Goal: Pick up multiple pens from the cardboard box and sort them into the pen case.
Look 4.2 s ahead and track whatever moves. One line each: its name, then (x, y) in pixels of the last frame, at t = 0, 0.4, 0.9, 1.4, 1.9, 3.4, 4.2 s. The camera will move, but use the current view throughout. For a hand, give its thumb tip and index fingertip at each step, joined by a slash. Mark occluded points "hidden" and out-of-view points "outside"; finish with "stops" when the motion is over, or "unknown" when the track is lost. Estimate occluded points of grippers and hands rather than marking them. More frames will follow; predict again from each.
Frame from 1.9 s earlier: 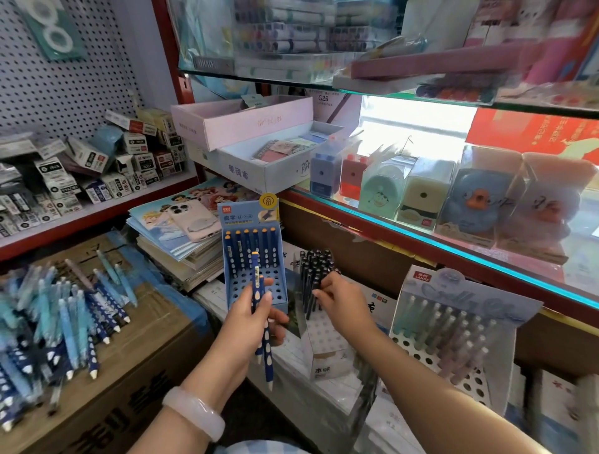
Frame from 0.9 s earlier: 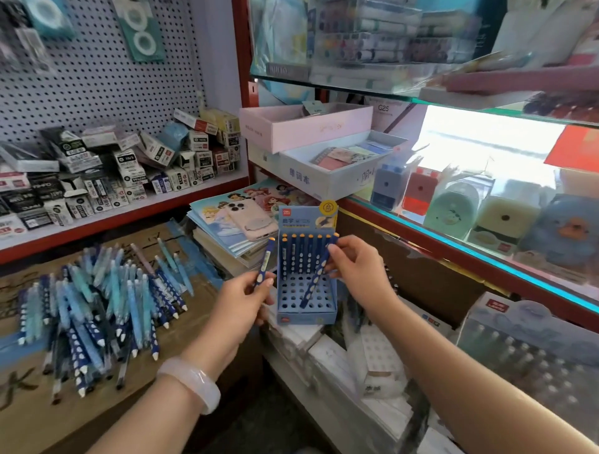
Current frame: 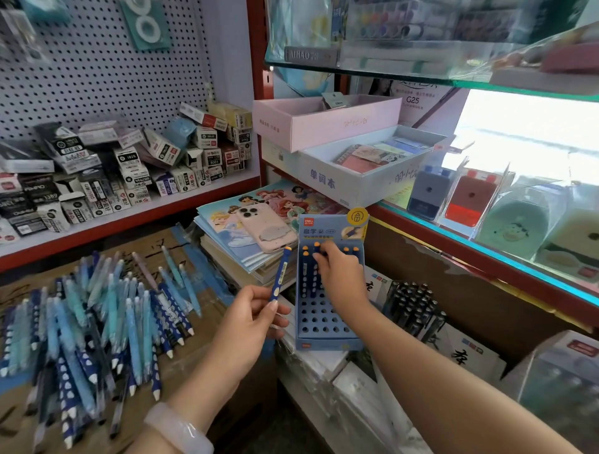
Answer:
navy pen with white dots: (278, 283) (276, 282) (295, 280) (341, 262) (330, 274) hidden hidden
black gel pen: hidden hidden hidden hidden hidden (54, 377) outside
left hand: (272, 298)/(278, 295) (270, 300)/(276, 296) (288, 296)/(294, 293) (274, 315)/(257, 281) (254, 320)/(242, 286) (46, 319)/(24, 326) outside
right hand: (316, 249)/(319, 251) (315, 262)/(321, 264) (300, 266)/(295, 267) (345, 248)/(344, 242) (329, 265)/(331, 266) (136, 304)/(118, 312) (157, 305)/(139, 313)

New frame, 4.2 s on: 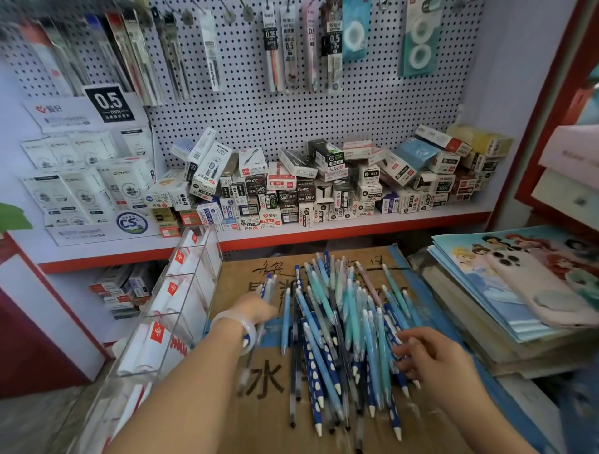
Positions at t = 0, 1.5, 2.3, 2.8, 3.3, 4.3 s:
navy pen with white dots: (262, 304) outside hidden hidden hidden hidden
black gel pen: (247, 360) outside hidden hidden hidden hidden
left hand: (271, 310)/(263, 304) outside unknown

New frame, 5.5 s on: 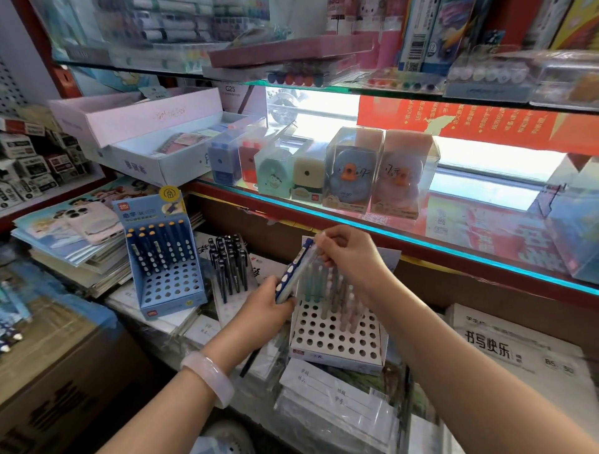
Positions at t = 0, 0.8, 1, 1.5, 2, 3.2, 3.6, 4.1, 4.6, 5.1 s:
pale translucent pen: (299, 271) (341, 291) (341, 292) (338, 298) (337, 300) hidden hidden hidden hidden hidden
navy pen with white dots: hidden (255, 286) (255, 285) (255, 287) (255, 289) (280, 294) (253, 239) (169, 231) (171, 234) (164, 241)
navy pen with white dots: (289, 274) (252, 274) (253, 273) (253, 274) (252, 276) (282, 279) (224, 248) (94, 253) (106, 242) (108, 243)
black gel pen: (257, 348) (231, 366) (231, 365) (231, 367) (231, 370) (247, 357) (193, 316) (78, 346) (87, 334) (87, 338)
mint green pen: hidden hidden hidden hidden hidden hidden (214, 256) (92, 287) (101, 277) (102, 280)
left hand: (296, 294)/(294, 292) (265, 287)/(263, 290) (265, 287)/(263, 291) (266, 289)/(263, 291) (265, 290)/(263, 293) (299, 297)/(301, 290) (221, 250)/(223, 270) (97, 258)/(100, 267) (107, 249)/(116, 256) (111, 252)/(117, 260)
right hand: (317, 234)/(316, 236) (343, 268)/(341, 262) (345, 269)/(344, 261) (339, 277)/(343, 271) (337, 291)/(343, 277) (287, 275)/(282, 284) (272, 215)/(267, 216) (172, 210)/(173, 206) (168, 221)/(171, 217) (164, 226)/(169, 225)

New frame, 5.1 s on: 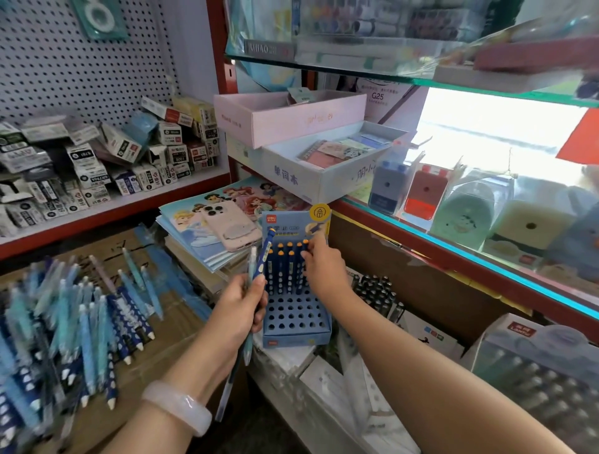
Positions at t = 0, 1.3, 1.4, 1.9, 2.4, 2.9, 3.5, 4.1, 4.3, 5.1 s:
navy pen with white dots: (261, 264) (256, 276) (260, 278) (312, 259) (297, 269) (294, 276) hidden hidden hidden hidden
black gel pen: (230, 379) (223, 389) (224, 388) (231, 385) (214, 385) (216, 383) (299, 341) (409, 327) (388, 326) (385, 340)
mint green pen: (250, 307) (246, 293) (249, 295) (238, 308) (234, 307) (234, 297) (279, 273) (319, 336) (299, 346) (334, 336)
left hand: (262, 275)/(267, 286) (263, 280)/(262, 274) (268, 286)/(265, 278) (247, 301)/(252, 288) (244, 288)/(249, 283) (245, 282)/(250, 284) (311, 265)/(307, 262) (320, 305)/(340, 304) (302, 314)/(322, 311) (335, 333)/(342, 315)
right hand: (306, 249)/(308, 247) (266, 252)/(263, 264) (264, 258)/(263, 268) (316, 242)/(316, 241) (298, 254)/(303, 254) (294, 264)/(301, 269) (298, 287)/(300, 268) (413, 303)/(413, 276) (391, 312)/(391, 288) (382, 312)/(378, 301)

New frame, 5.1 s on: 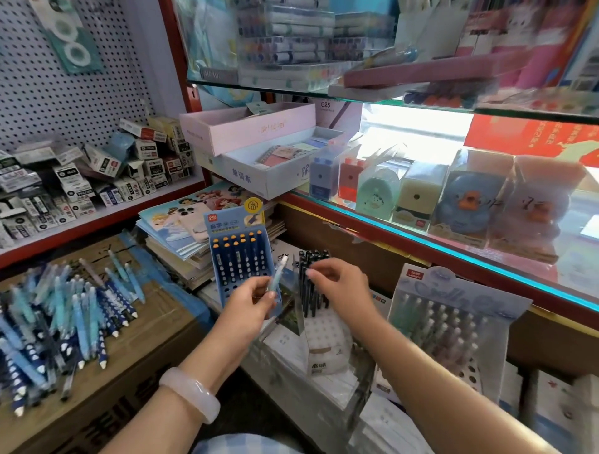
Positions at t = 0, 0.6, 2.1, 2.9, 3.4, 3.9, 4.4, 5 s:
mint green pen: (271, 290) (435, 283) (416, 315) (410, 321) hidden hidden hidden hidden
bunch of blue pens: hidden hidden hidden hidden hidden hidden (18, 375) outside
left hand: (272, 288)/(277, 275) (374, 297)/(368, 282) (361, 335)/(366, 317) (343, 322)/(348, 304) (232, 311)/(234, 285) (34, 319)/(32, 296) (28, 346)/(4, 361) outside
right hand: (308, 270)/(309, 264) (439, 257)/(436, 255) (415, 298)/(418, 289) (409, 304)/(402, 297) (328, 269)/(325, 252) (105, 278)/(113, 258) (94, 296)/(99, 284) (99, 299)/(101, 289)

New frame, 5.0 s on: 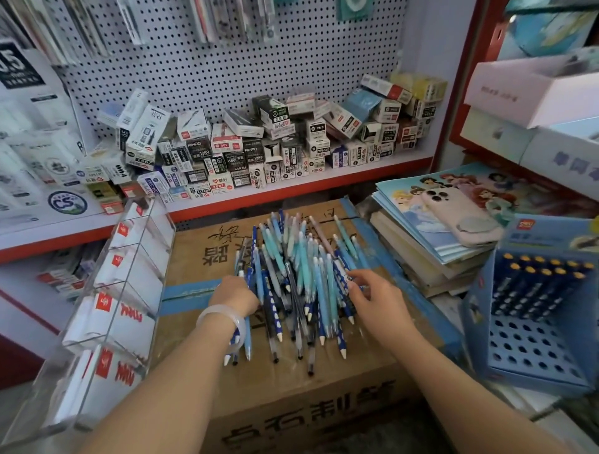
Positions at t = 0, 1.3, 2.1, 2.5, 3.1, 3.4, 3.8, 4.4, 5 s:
black gel pen: hidden (472, 262) outside outside outside hidden hidden hidden hidden
black gel pen: hidden (440, 316) outside outside outside outside outside outside outside
bunch of blue pens: (240, 314) (407, 330) outside outside outside outside outside outside outside
left hand: (248, 303)/(243, 301) (447, 323)/(442, 343) outside outside outside outside outside outside outside
right hand: (349, 279)/(346, 265) (541, 226)/(516, 225) outside outside outside outside outside outside outside

